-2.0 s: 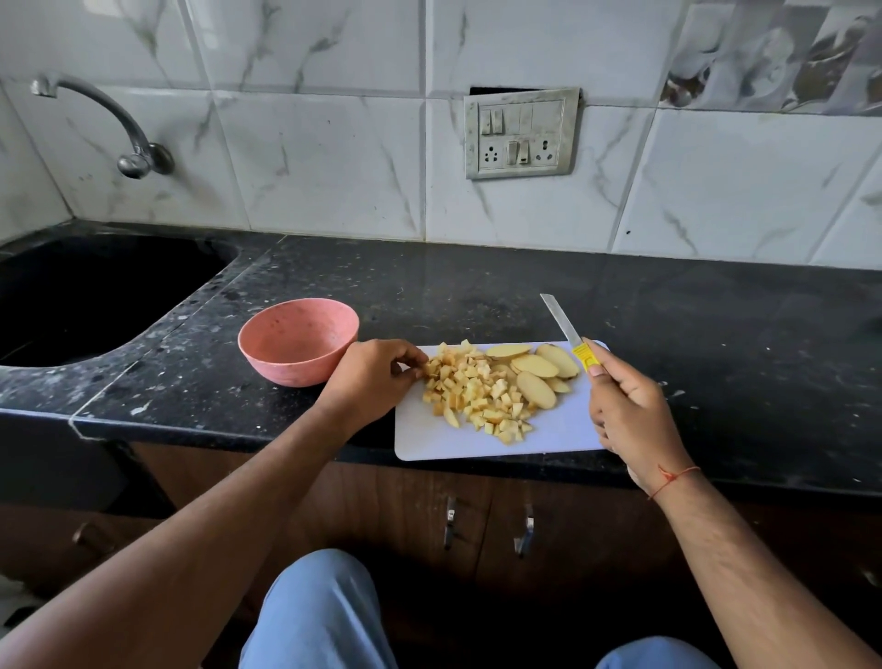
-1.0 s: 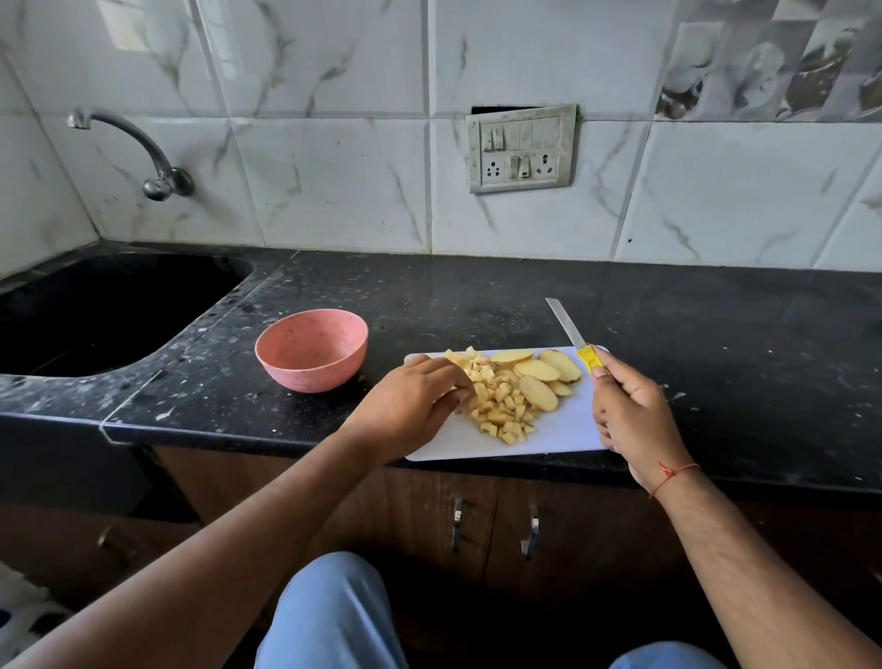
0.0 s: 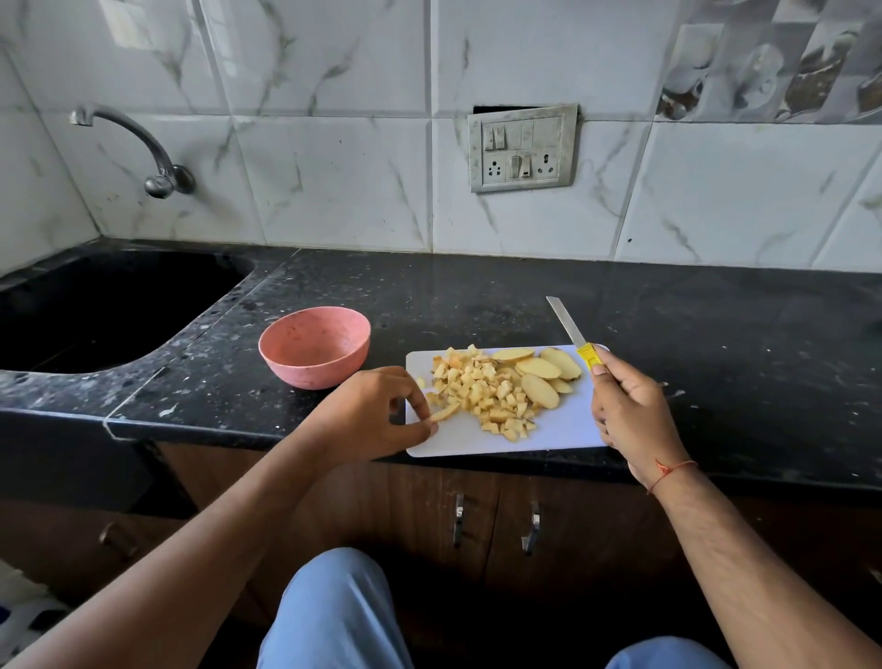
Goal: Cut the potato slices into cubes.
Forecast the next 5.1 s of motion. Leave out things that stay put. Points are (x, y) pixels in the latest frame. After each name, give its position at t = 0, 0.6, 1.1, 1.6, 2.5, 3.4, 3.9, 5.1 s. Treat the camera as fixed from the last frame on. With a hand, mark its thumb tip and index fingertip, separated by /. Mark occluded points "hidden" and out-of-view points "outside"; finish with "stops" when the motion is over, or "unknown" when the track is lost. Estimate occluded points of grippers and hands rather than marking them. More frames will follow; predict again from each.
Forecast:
knife with yellow handle: (584, 349) (477, 422) (464, 433) (467, 450) (454, 447) (435, 432) (534, 397) (618, 350)
narrow potato strip: (444, 412) (436, 429) (438, 417) (440, 414) (433, 414) (427, 415) hidden hidden
left hand: (435, 428)/(426, 421) (427, 434)/(415, 428) (429, 420)/(418, 420) (431, 416)/(421, 419) (423, 416)/(414, 421) (419, 416)/(414, 418) (422, 413)/(417, 414) (481, 346)/(492, 335)
right hand: (598, 367)/(589, 339) (493, 433)/(474, 393) (478, 446)/(465, 401) (492, 482)/(477, 420) (484, 489)/(462, 423) (467, 468)/(445, 407) (561, 429)/(538, 377) (633, 372)/(625, 341)

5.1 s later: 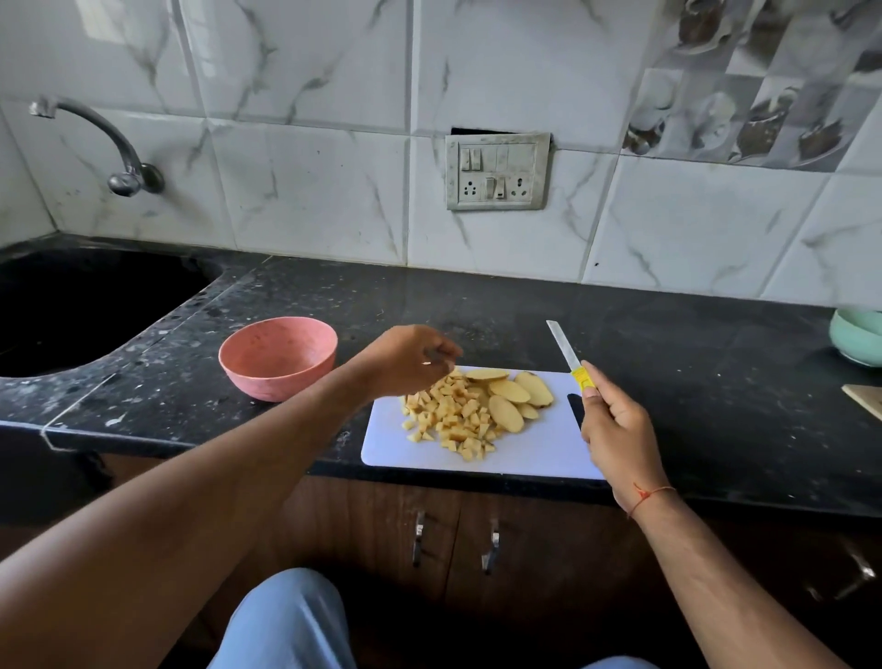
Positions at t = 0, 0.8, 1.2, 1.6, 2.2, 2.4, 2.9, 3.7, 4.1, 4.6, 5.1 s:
knife with yellow handle: (579, 371) (581, 371) (573, 373) (428, 430) (438, 437) (435, 441) (432, 434) (397, 422) (410, 449) (424, 458) (393, 430)
oval potato slice: (485, 374) (498, 347) (424, 337) (372, 359) (388, 405) (386, 414) (387, 423) stops
left hand: (448, 363)/(459, 352) (487, 363)/(504, 334) (438, 352)/(420, 329) (375, 355)/(374, 358) (407, 402)/(386, 381) (409, 418)/(385, 391) (391, 444)/(382, 397) (388, 438)/(383, 402) (391, 438)/(383, 405) (385, 440)/(379, 404) (384, 440)/(376, 409)
right hand: (592, 392)/(586, 362) (587, 388)/(588, 360) (581, 392)/(578, 363) (449, 455)/(433, 403) (464, 469)/(450, 414) (452, 460)/(443, 411) (443, 446)/(438, 404) (413, 449)/(407, 400) (431, 481)/(420, 423) (434, 468)/(427, 421) (406, 445)/(396, 412)

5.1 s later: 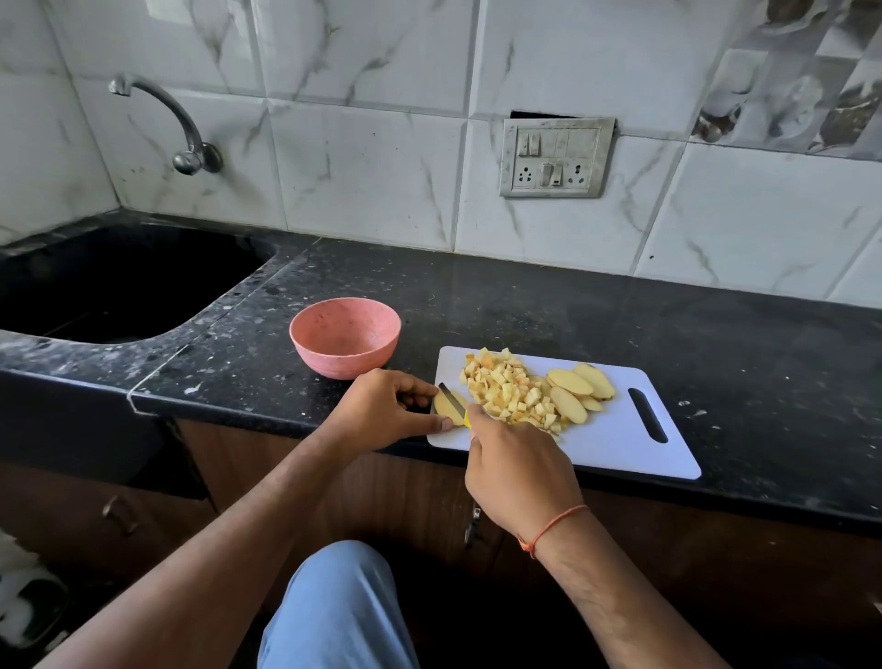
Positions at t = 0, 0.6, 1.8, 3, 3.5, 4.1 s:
knife with yellow handle: (463, 414) (482, 451) (450, 410) (464, 419) (522, 466) (515, 447)
right hand: (477, 430)/(465, 397) (503, 480)/(490, 420) (475, 442)/(462, 387) (498, 455)/(478, 399) (544, 480)/(526, 426) (526, 461)/(518, 416)

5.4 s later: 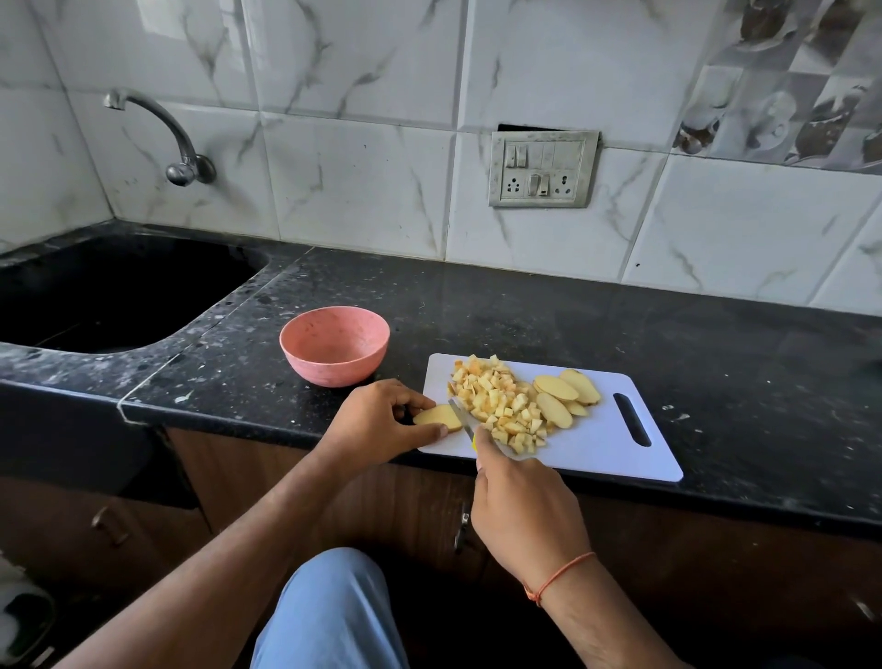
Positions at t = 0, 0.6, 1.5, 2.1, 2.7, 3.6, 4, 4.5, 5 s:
knife with yellow handle: (471, 436) (470, 440) (467, 436) (469, 447) (478, 444) (466, 432) (446, 419) (474, 460) (479, 444)
right hand: (480, 455)/(478, 406) (485, 476)/(481, 418) (477, 457)/(474, 407) (485, 482)/(480, 423) (490, 461)/(484, 408) (476, 454)/(474, 404) (463, 449)/(455, 398) (496, 495)/(488, 429) (490, 462)/(486, 407)

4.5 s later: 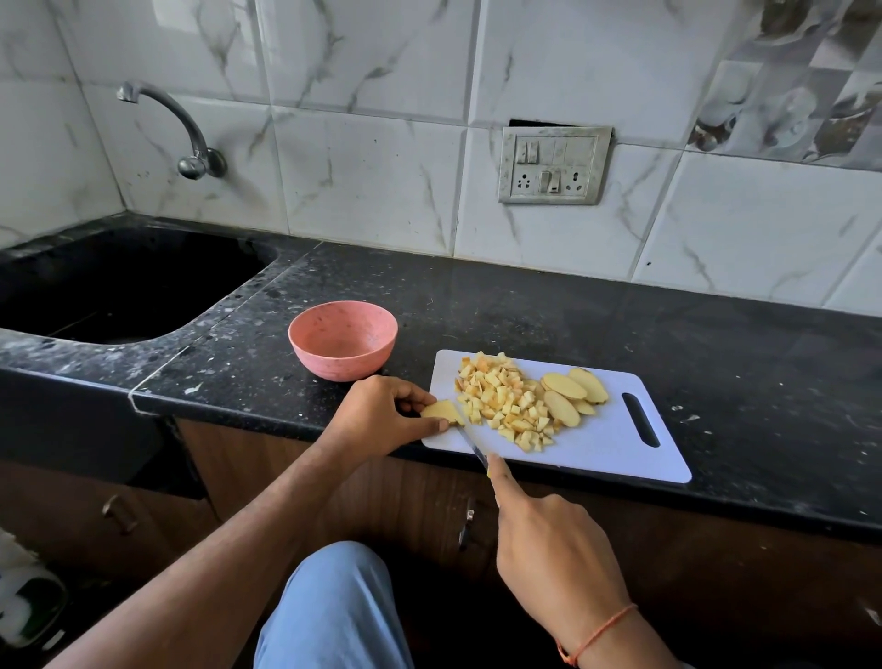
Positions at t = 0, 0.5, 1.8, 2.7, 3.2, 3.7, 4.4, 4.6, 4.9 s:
knife with yellow handle: (481, 457) (487, 441) (460, 428) (477, 453) (496, 438) (470, 433) (445, 420) (447, 421) (472, 450)
right hand: (502, 493)/(495, 426) (497, 459)/(494, 404) (474, 446)/(469, 395) (502, 487)/(491, 424) (509, 460)/(500, 408) (482, 451)/(478, 400) (466, 446)/(455, 398) (470, 453)/(457, 400) (494, 480)/(484, 424)

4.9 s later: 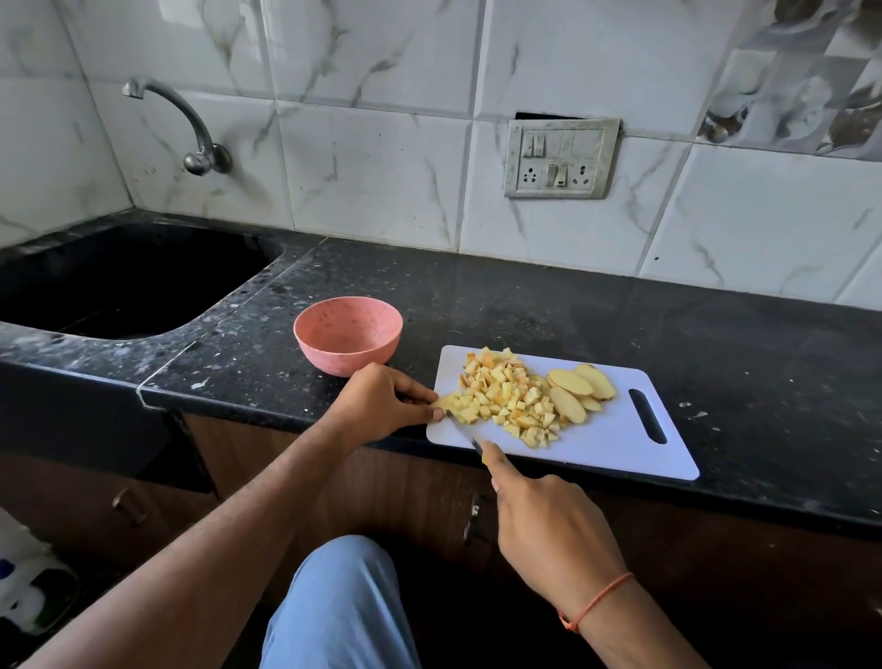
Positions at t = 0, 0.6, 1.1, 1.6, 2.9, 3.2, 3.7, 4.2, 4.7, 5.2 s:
knife with yellow handle: (477, 446) (563, 395) (643, 370) (647, 371) (651, 370) (653, 371) (652, 370) (652, 370) (649, 370) (473, 430)
oval potato slice: (569, 382) (569, 382) (569, 382) (569, 382) (574, 384) (571, 384) (573, 385) (577, 378) (531, 309) (439, 354)
left hand: (439, 416)/(437, 400) (445, 418)/(438, 401) (464, 409)/(454, 398) (493, 360)/(490, 366) (565, 380)/(576, 362) (565, 372)/(570, 365) (567, 376)/(579, 363) (568, 362)/(569, 360) (524, 316)/(522, 323) (438, 362)/(426, 334)
right hand: (499, 476)/(489, 420) (585, 418)/(567, 378) (658, 390)/(646, 359) (664, 388)/(654, 356) (666, 388)/(657, 358) (664, 388)/(655, 358) (664, 388)/(656, 358) (662, 388)/(654, 359) (662, 391)/(653, 360) (492, 463)/(476, 410)

